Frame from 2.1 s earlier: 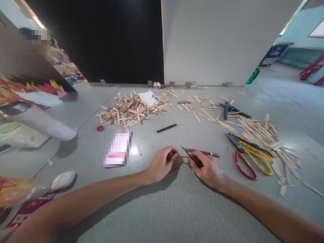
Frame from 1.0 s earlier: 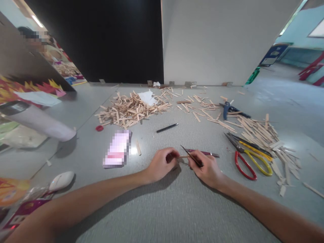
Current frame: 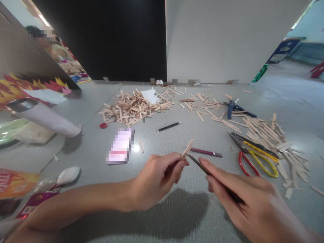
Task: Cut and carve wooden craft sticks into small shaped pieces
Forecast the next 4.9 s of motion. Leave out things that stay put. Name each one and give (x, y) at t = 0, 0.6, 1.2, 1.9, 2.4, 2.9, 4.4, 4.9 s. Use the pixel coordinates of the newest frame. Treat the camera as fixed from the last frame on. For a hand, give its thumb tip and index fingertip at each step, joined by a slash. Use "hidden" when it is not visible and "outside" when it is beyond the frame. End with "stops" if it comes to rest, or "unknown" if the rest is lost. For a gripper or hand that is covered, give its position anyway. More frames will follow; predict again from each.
slim dark craft knife: (213, 177) (202, 171) (206, 177) (193, 169) (200, 168) (199, 157) (201, 164) (201, 161)
flat wooden craft stick: (186, 152) (186, 151) (184, 150) (180, 150) (179, 147) (178, 144) (181, 144) (183, 143)
left hand: (183, 162)/(187, 173) (175, 163)/(183, 159) (179, 157)/(180, 169) (192, 157)/(193, 169) (190, 153)/(196, 163) (189, 148)/(184, 160) (186, 148)/(182, 162) (190, 148)/(182, 161)
right hand: (214, 180)/(197, 161) (210, 179)/(197, 163) (200, 175)/(185, 161) (196, 179)/(186, 161) (197, 167)/(184, 155) (193, 158)/(179, 154) (196, 165)/(183, 155) (199, 163)/(184, 155)

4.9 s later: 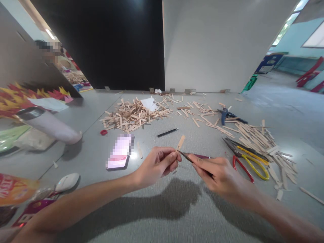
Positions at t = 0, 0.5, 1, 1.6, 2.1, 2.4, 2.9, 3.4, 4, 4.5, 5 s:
slim dark craft knife: (196, 164) (202, 151) (201, 154) (192, 157) (190, 160) (190, 161) (193, 160) (194, 156) (189, 161) (192, 160) (189, 159)
flat wooden craft stick: (179, 146) (185, 150) (188, 157) (183, 158) (182, 160) (181, 161) (182, 158) (182, 154) (177, 148) (179, 158) (173, 149)
left hand: (186, 151)/(179, 164) (182, 152)/(181, 162) (182, 159)/(184, 164) (176, 159)/(180, 161) (176, 161)/(179, 163) (174, 161)/(178, 164) (175, 160)/(176, 165) (180, 157)/(177, 162) (178, 152)/(179, 152) (181, 158)/(175, 161) (177, 151)/(175, 159)
right hand: (194, 166)/(181, 159) (196, 154)/(192, 152) (193, 156)/(202, 168) (184, 158)/(191, 167) (183, 160)/(192, 169) (180, 161)/(191, 171) (183, 156)/(190, 166) (187, 153)/(190, 163) (185, 160)/(177, 158) (185, 159)/(184, 162) (186, 160)/(180, 163)

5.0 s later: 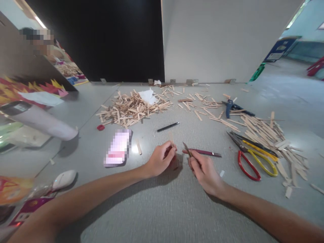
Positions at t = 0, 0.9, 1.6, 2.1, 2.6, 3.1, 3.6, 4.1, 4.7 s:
left hand: (178, 147)/(175, 155) (175, 149)/(173, 157) (174, 150)/(174, 157) (178, 147)/(175, 158) (184, 148)/(181, 160) (182, 147)/(184, 156) (183, 147)/(182, 155) (181, 147)/(179, 155) (177, 148)/(175, 159)
right hand: (188, 156)/(181, 160) (188, 159)/(179, 151) (185, 160)/(182, 171) (184, 159)/(175, 160) (187, 161)/(177, 155) (187, 159)/(177, 153) (190, 156)/(180, 154) stops

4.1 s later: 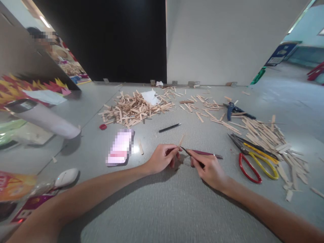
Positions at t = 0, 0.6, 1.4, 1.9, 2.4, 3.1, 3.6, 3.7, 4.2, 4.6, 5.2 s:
slim dark craft knife: (193, 157) (193, 159) (198, 159) (204, 149) (200, 151) (198, 151) (197, 152) (197, 151) (197, 154) stops
flat wooden craft stick: (180, 144) (181, 145) (182, 144) (187, 154) (187, 156) stops
left hand: (183, 148)/(181, 156) (179, 149)/(177, 160) (180, 146)/(182, 154) (181, 155)/(185, 157) (181, 155)/(184, 157) (180, 156)/(182, 158) (179, 159)/(180, 159) (179, 159)/(179, 160) (175, 157)/(177, 160) (175, 157)/(177, 159) (183, 155)/(180, 160)
right hand: (193, 158)/(183, 152) (191, 158)/(182, 153) (197, 156)/(188, 150) (191, 150)/(195, 154) (190, 153)/(193, 155) (188, 154)/(192, 156) (187, 155)/(191, 156) (187, 155)/(191, 156) (186, 156)/(190, 159) (187, 154)/(190, 157) (188, 155)/(191, 159)

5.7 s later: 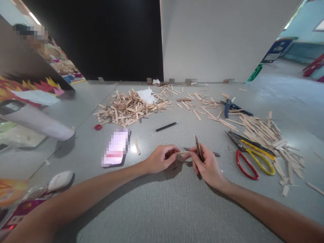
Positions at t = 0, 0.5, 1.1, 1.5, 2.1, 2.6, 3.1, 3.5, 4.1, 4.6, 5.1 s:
slim dark craft knife: (199, 150) (191, 155) (188, 159) (186, 159) (186, 162) (186, 158) (190, 155) (189, 157) (189, 157) (189, 157) (189, 161)
flat wooden craft stick: (181, 153) (176, 140) (178, 144) (174, 143) (174, 145) (173, 143) (176, 140) (175, 142) (179, 142) (178, 144) (178, 146)
left hand: (178, 154)/(179, 159) (177, 147)/(178, 144) (174, 153)/(177, 146) (177, 148)/(176, 150) (182, 154)/(176, 150) (178, 147)/(175, 147) (180, 146)/(182, 142) (177, 146)/(179, 141) (177, 147)/(181, 144) (178, 146)/(177, 155) (180, 151)/(176, 158)
right hand: (188, 150)/(190, 152) (187, 157)/(179, 153) (184, 159)/(176, 153) (183, 160)/(173, 158) (183, 164)/(175, 155) (184, 158)/(173, 154) (186, 156)/(176, 150) (186, 157)/(178, 150) (186, 158)/(176, 152) (186, 158)/(176, 154) (187, 163)/(176, 163)

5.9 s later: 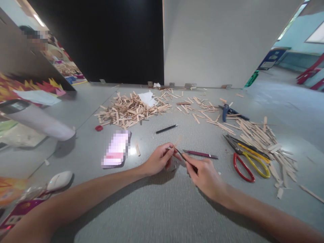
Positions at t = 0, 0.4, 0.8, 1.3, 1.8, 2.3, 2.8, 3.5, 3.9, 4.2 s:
slim dark craft knife: (187, 161) (188, 160) (188, 160) (188, 160) (190, 160) (194, 150) (196, 157) stops
flat wooden craft stick: (176, 144) (177, 144) (177, 145) (178, 145) (178, 146) (182, 151) (182, 156) (183, 158) stops
left hand: (179, 147)/(175, 155) (179, 147)/(176, 154) (179, 148)/(177, 154) (179, 148)/(177, 157) (179, 146)/(176, 156) (181, 151)/(179, 160) (178, 152)/(180, 159) (179, 155)/(179, 159) (178, 155)/(179, 160) (177, 157)/(179, 162)
right hand: (186, 162)/(177, 155) (186, 161)/(176, 156) (186, 161)/(176, 158) (185, 162)/(177, 166) (192, 161)/(179, 154) (187, 151)/(185, 149) (186, 155)/(190, 161) (186, 157)/(187, 160) stops

